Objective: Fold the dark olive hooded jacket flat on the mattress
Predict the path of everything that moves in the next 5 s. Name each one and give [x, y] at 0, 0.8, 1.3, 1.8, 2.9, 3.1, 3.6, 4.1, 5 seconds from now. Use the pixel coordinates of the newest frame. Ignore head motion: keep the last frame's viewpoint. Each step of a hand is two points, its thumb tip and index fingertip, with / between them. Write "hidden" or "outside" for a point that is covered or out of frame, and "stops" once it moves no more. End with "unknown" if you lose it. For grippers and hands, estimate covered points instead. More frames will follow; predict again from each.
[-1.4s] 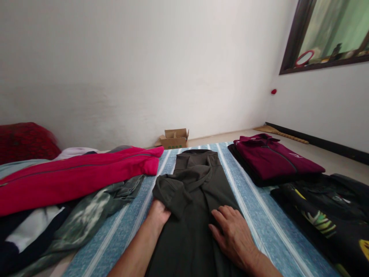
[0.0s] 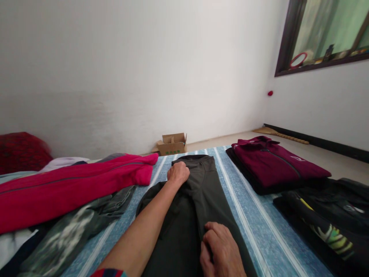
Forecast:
dark olive hooded jacket: [189, 219] [189, 220] [192, 219] [191, 217] [197, 216] [198, 215] [195, 216] stops
left hand: [186, 170]/[184, 170] [185, 175]/[184, 174] [216, 172]/[217, 172] [213, 166]/[210, 162] [211, 160]/[213, 156] [213, 161]/[214, 155] [221, 169]/[216, 163] [220, 169]/[217, 165] [222, 171]/[220, 166]
right hand: [210, 246]/[204, 248] [208, 247]/[202, 250] [205, 248]/[200, 249] [205, 249]/[200, 253] [197, 245]/[196, 247] [195, 247]/[196, 247] [199, 245]/[198, 249] [202, 247]/[198, 251] [201, 250]/[197, 256]

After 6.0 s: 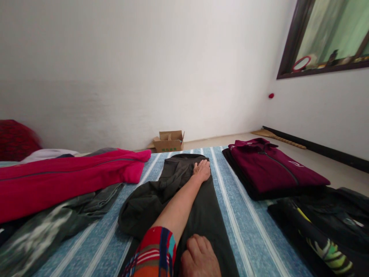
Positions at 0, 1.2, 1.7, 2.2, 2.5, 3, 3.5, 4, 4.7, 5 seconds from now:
dark olive hooded jacket: [182, 221] [183, 221] [184, 222] [183, 220] [183, 222] [181, 223] [182, 223] [180, 225] outside outside
left hand: [209, 168]/[211, 165] [203, 161]/[205, 160] [207, 158]/[206, 157] [203, 160]/[205, 161] [210, 167]/[211, 167] [213, 169]/[212, 166] [214, 170]/[212, 165] [213, 173]/[212, 169] outside outside
right hand: [184, 255]/[181, 261] [182, 256]/[180, 256] [180, 256]/[177, 248] [175, 259]/[177, 257] [177, 262]/[179, 259] [184, 259]/[180, 262] [183, 261]/[181, 265] [185, 266]/[181, 272] outside outside

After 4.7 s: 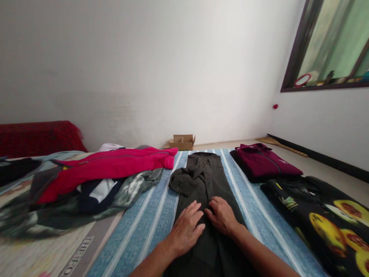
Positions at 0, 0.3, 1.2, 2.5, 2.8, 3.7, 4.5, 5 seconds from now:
dark olive hooded jacket: [205, 206] [206, 211] [210, 217] [213, 213] [213, 212] [214, 215] stops
left hand: [200, 228]/[205, 218] [205, 252]/[210, 238] [217, 259]/[219, 258] [224, 260]/[221, 236] [224, 260]/[222, 239] [221, 265]/[225, 250] [227, 270]/[231, 263] [205, 275]/[210, 268]
right hand: [208, 210]/[210, 212] [222, 218]/[220, 216] [247, 241]/[247, 241] [253, 258]/[261, 274] [253, 257]/[260, 270] outside outside outside

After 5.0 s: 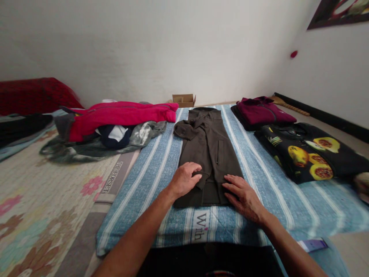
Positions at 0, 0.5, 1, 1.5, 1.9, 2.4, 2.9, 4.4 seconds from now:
left hand: [199, 176]/[202, 172] [189, 186]/[195, 182] [191, 190]/[196, 183] [189, 180]/[194, 176] [195, 182]/[201, 178] [201, 180]/[208, 176] [215, 180]/[219, 173] [195, 173]/[198, 169]
right hand: [228, 194]/[222, 186] [223, 200]/[217, 185] [228, 201]/[221, 188] [246, 188]/[240, 186] [252, 182]/[243, 179] [257, 177]/[247, 177] [254, 178]/[246, 178] [250, 180]/[244, 180]

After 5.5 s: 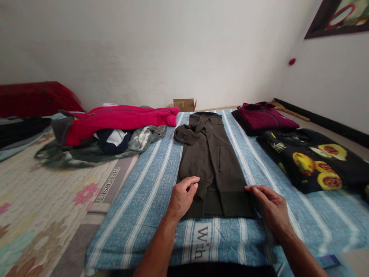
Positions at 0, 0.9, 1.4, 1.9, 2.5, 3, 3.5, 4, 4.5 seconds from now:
left hand: [196, 184]/[201, 180] [197, 184]/[201, 181] [197, 185]/[201, 182] [212, 164]/[214, 160] [218, 158]/[213, 150] stops
right hand: [254, 189]/[249, 188] [253, 188]/[248, 188] [252, 187]/[246, 188] [244, 167]/[239, 171] [224, 137]/[224, 140] [225, 136]/[225, 139] [220, 134]/[221, 133] [215, 138]/[219, 133] [213, 140]/[217, 135]

